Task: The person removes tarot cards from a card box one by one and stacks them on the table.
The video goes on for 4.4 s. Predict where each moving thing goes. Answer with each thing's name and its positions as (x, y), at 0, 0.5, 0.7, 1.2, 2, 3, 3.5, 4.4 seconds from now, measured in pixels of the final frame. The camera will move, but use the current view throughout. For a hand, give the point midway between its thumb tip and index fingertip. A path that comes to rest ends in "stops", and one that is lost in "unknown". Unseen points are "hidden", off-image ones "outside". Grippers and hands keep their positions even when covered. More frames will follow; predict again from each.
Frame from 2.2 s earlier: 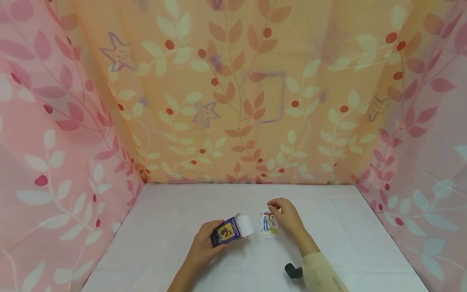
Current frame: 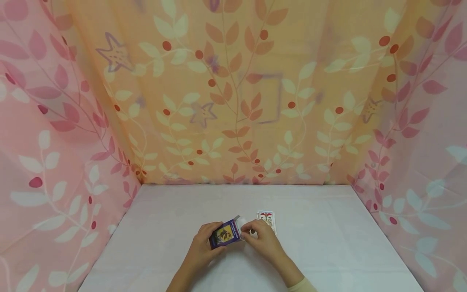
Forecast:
white tarot card with red figure: hidden hidden hidden (239, 228) (241, 227) (246, 226) (248, 224) (255, 222)
right hand: (240, 234) (240, 235) (240, 235) (242, 234) (246, 230) (255, 222) (260, 218) (268, 213)

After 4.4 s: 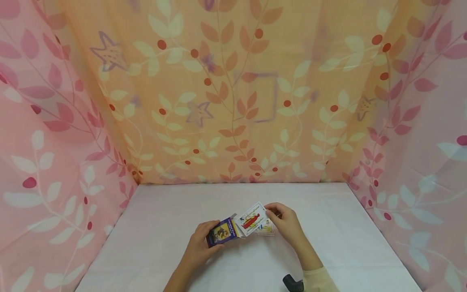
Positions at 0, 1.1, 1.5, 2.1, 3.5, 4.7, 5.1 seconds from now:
white tarot card with red figure: (252, 221) (260, 216) (261, 216) (263, 218) stops
right hand: (264, 211) (266, 203) (265, 202) (264, 203) (262, 209) stops

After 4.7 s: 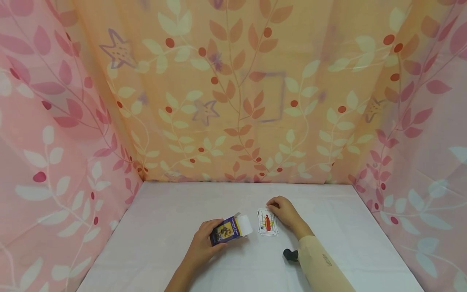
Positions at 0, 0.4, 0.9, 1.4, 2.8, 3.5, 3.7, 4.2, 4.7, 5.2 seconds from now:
right hand: (267, 208) (267, 207) (265, 212) (258, 219) (244, 233) (243, 236) (243, 236) (245, 235) (248, 231) (251, 229)

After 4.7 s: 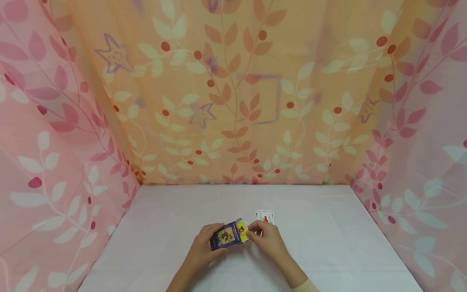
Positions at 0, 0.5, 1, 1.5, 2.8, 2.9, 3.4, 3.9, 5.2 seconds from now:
yellow tarot card with green figure: (242, 230) (243, 229) (245, 227) (247, 226) (256, 226) (257, 226) (262, 224) (268, 220) (265, 219)
right hand: (246, 233) (249, 230) (252, 227) (257, 223) (268, 218) (269, 217) (272, 213) (275, 207) (266, 207)

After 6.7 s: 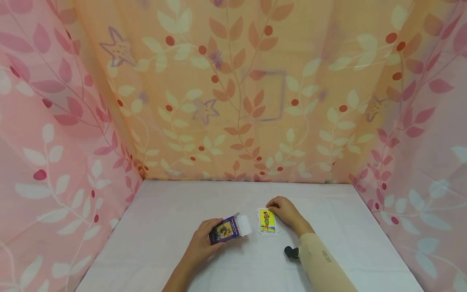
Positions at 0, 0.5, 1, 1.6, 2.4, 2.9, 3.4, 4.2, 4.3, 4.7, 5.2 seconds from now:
right hand: (267, 209) (265, 209) (265, 213) (261, 220) (255, 223) (246, 228) (241, 233) (240, 234) (240, 234) (240, 235) (243, 232)

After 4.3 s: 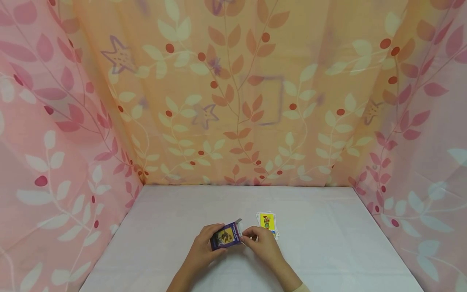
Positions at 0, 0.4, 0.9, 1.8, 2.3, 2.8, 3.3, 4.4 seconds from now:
multicolored tarot card: hidden hidden (240, 230) (242, 229) (243, 228) (246, 227) (247, 226) (253, 224)
right hand: (240, 238) (240, 239) (243, 236) (247, 231) (250, 227) (255, 224) (258, 222) (266, 216)

